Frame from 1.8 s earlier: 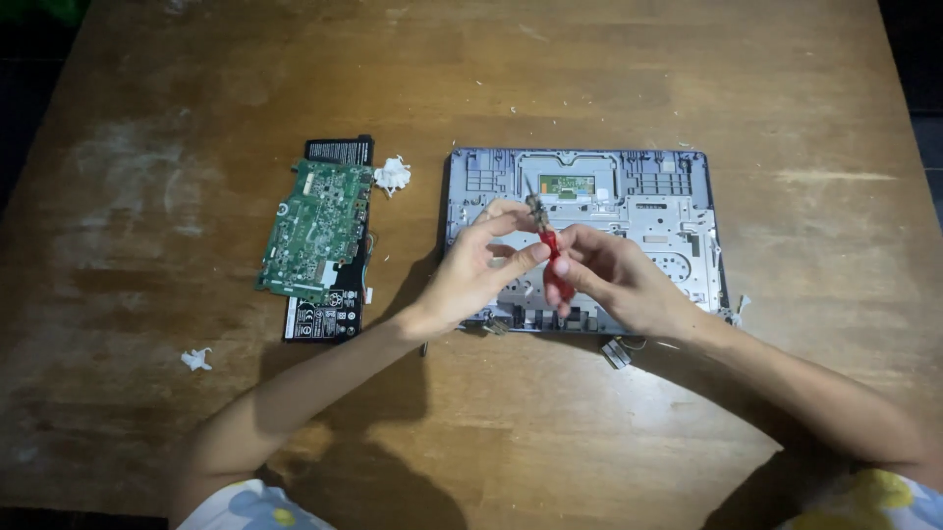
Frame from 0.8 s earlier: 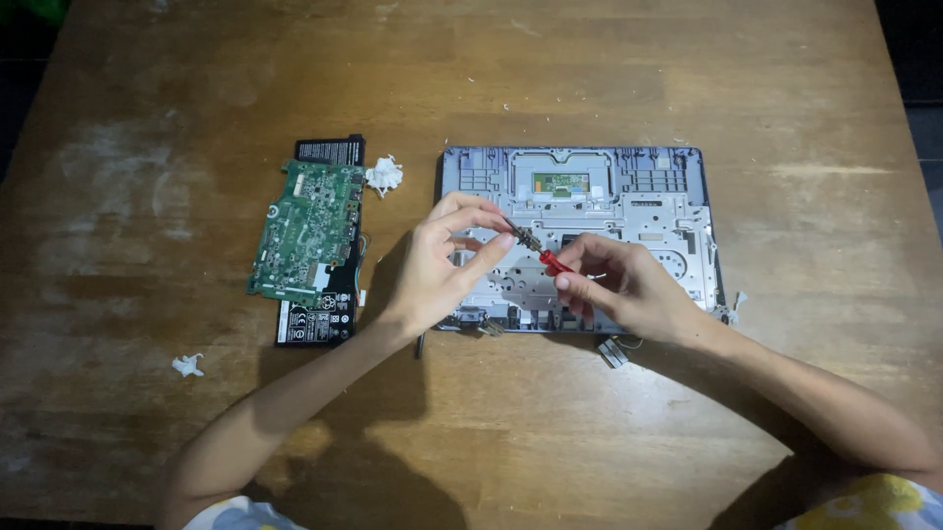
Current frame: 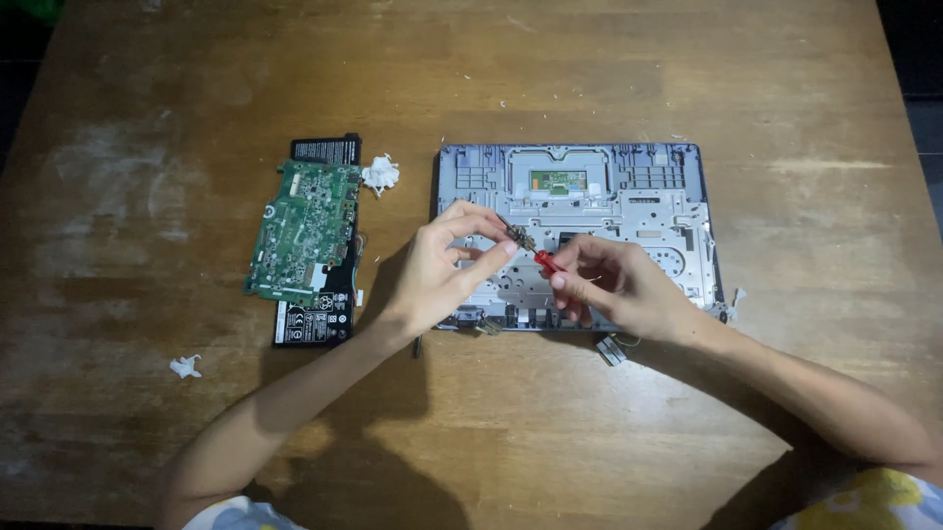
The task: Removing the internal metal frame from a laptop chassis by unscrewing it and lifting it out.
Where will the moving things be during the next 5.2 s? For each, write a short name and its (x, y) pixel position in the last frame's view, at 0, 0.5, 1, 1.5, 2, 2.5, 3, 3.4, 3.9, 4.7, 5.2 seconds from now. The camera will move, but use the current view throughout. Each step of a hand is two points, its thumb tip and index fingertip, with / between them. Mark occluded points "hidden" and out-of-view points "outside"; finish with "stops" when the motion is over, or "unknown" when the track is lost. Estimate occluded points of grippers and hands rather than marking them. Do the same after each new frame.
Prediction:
red-handled screwdriver: (542, 259) (559, 245) (556, 247) (554, 251) (535, 209) (471, 216) (453, 216) (450, 217) hidden hidden hidden
left hand: (512, 249)/(511, 248) (510, 250)/(510, 249) (485, 230)/(489, 227) (484, 231)/(486, 237) (447, 215)/(450, 163) (454, 236)/(484, 159) (436, 228)/(489, 152) (455, 232)/(485, 157) (452, 234)/(485, 158) (452, 238)/(490, 171) (452, 231)/(486, 166)
right hand: (550, 285)/(547, 285) (565, 270)/(566, 257) (571, 257)/(562, 246) (571, 260)/(564, 252) (551, 212)/(544, 206) (476, 207)/(473, 209) (449, 215)/(467, 216) (457, 220)/(463, 217) (444, 211)/(453, 206) (456, 215)/(457, 210) (449, 218)/(452, 211)

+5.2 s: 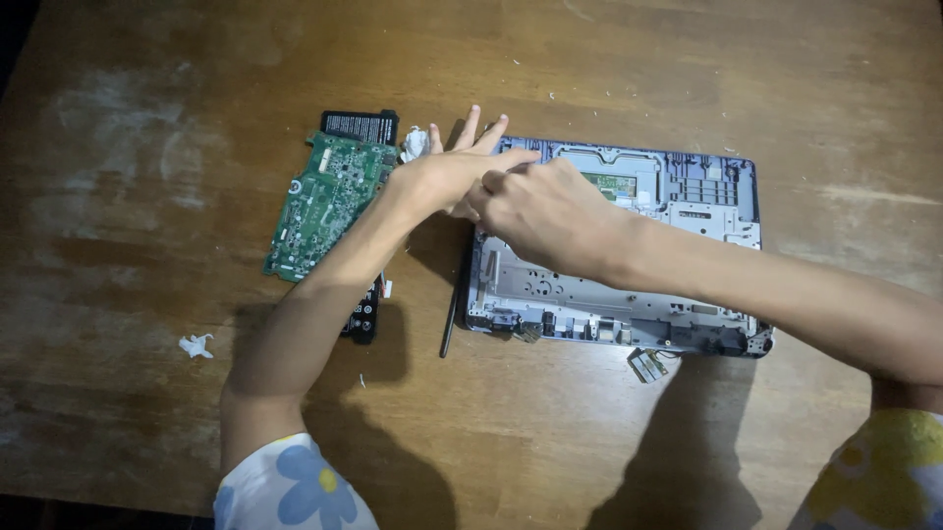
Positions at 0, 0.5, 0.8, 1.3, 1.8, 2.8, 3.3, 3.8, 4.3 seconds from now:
red-handled screwdriver: hidden (565, 213) (581, 221) (585, 220) (591, 219) (589, 226) (586, 233) (567, 202) (513, 216)
left hand: (485, 225)/(527, 159) (490, 230)/(511, 216) (526, 251)/(535, 235) (519, 239)/(526, 234) (523, 234)/(528, 225) (507, 215)/(521, 216) (508, 215)/(522, 214) (493, 211)/(504, 131) (473, 217)/(526, 139)
right hand: (496, 215)/(498, 207) (573, 205)/(576, 205) (588, 214)/(593, 224) (594, 212)/(595, 223) (598, 205)/(591, 212) (596, 224)/(597, 217) (596, 239)/(593, 229) (575, 199)/(570, 193) (513, 218)/(524, 210)

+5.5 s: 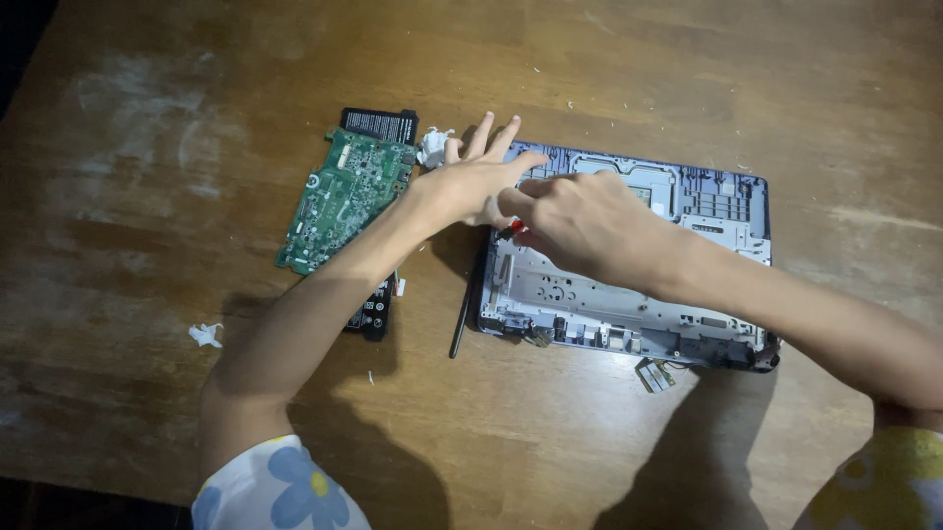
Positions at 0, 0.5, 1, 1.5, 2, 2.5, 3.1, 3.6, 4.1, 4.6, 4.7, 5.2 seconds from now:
left hand: (507, 229)/(540, 163) (497, 196)/(528, 168) (482, 243)/(490, 241) (484, 244)/(493, 238) (481, 241)/(489, 237) (479, 241)/(485, 236) (483, 244)/(488, 232) (477, 240)/(486, 226) (481, 240)/(483, 233) (479, 240)/(482, 239) (477, 239)/(488, 236) (476, 239)/(489, 235)
right hand: (518, 233)/(524, 223) (514, 226)/(521, 211) (508, 224)/(530, 206) (503, 215)/(514, 204) (509, 220)/(507, 213) (502, 223)/(515, 222) (493, 220)/(484, 198) (513, 219)/(502, 218) (489, 220)/(502, 215) (490, 214)/(507, 210) (500, 222)/(496, 209) (484, 224)/(516, 222)

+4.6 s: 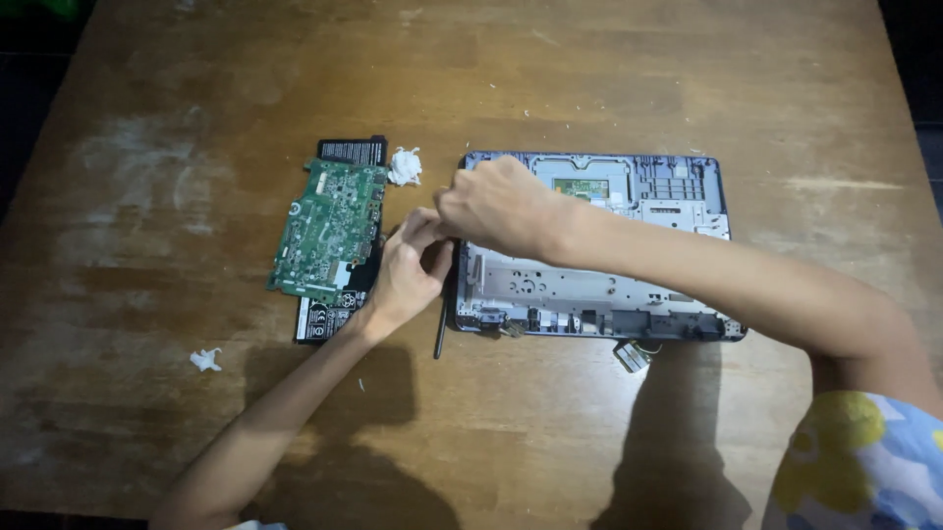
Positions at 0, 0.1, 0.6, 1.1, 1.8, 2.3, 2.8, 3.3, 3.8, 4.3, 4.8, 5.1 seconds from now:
left hand: (451, 245)/(454, 244) (450, 245)/(459, 241) (449, 245)/(460, 239) (447, 245)/(463, 239) (448, 243)/(458, 234) (447, 242)/(455, 232) (447, 242)/(458, 231) (443, 241)/(451, 228) (440, 242)/(444, 221) (445, 239)/(451, 226) stops
right hand: (452, 218)/(468, 213) (464, 225)/(460, 213) (445, 227)/(476, 222) (483, 209)/(490, 213) (477, 231)/(470, 232) (454, 232)/(455, 224) (475, 223)/(458, 224) (455, 222)/(450, 224) (452, 233)/(450, 228) (465, 218)/(454, 218) (473, 226)/(466, 225) (475, 223)/(465, 225)

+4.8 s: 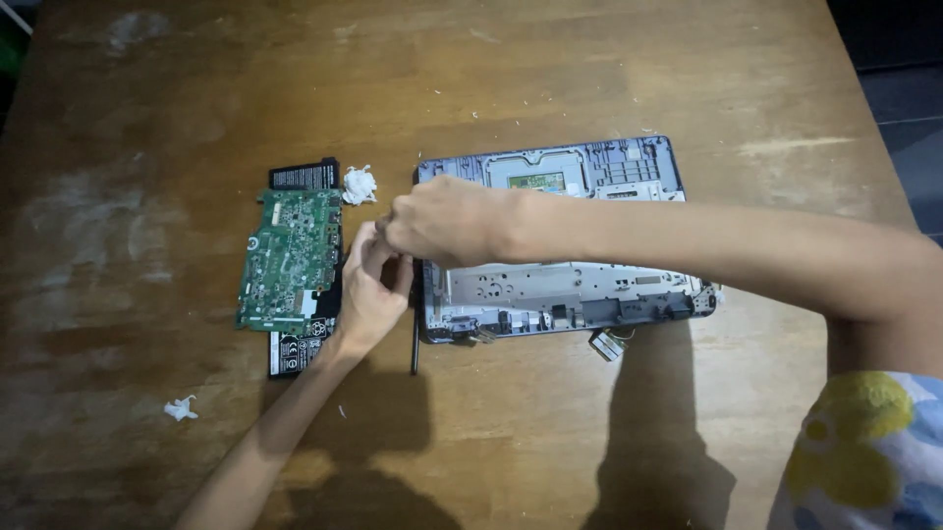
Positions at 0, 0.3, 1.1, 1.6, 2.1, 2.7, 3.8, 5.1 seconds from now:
left hand: (406, 258)/(411, 247) (403, 257)/(413, 244) (407, 258)/(412, 243) (445, 237)/(461, 215) (581, 214)/(600, 210) (585, 225)/(596, 215) (603, 219)/(608, 215) (606, 211)/(609, 211)
right hand: (429, 239)/(422, 239) (430, 236)/(421, 239) (437, 229)/(432, 232) (619, 214)/(613, 210) (626, 218)/(620, 213) (633, 214)/(629, 234) stops

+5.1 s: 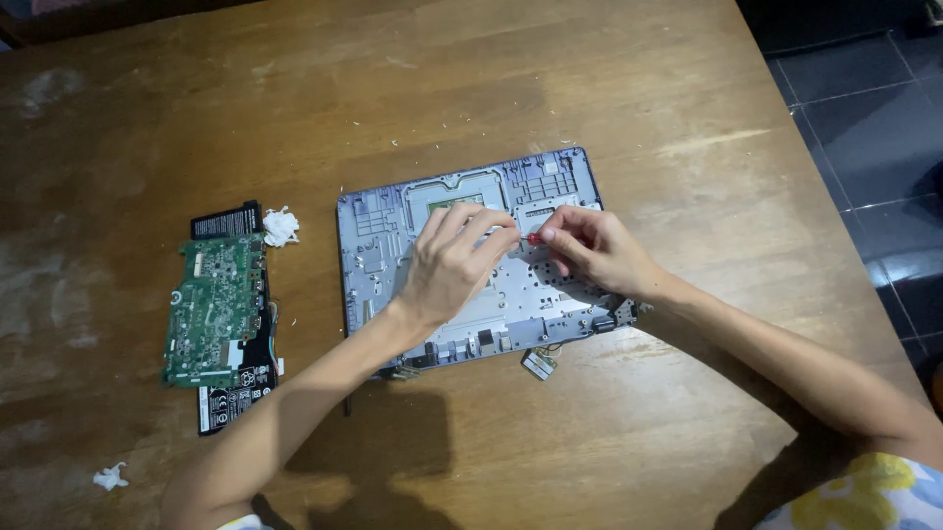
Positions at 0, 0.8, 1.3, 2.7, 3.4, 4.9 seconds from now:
red-handled screwdriver: (535, 238) (542, 228) (548, 226) (656, 221) (631, 228) (630, 223)
left hand: (510, 234)/(513, 234) (500, 237)/(507, 235) (478, 228)/(463, 196) (592, 292)/(606, 229) (609, 299)/(593, 235) (605, 306)/(593, 235)
right hand: (543, 235)/(538, 248) (551, 222)/(545, 236) (556, 225)/(550, 232) (652, 223)/(670, 218) (637, 227)/(646, 230) (633, 232)/(638, 221)

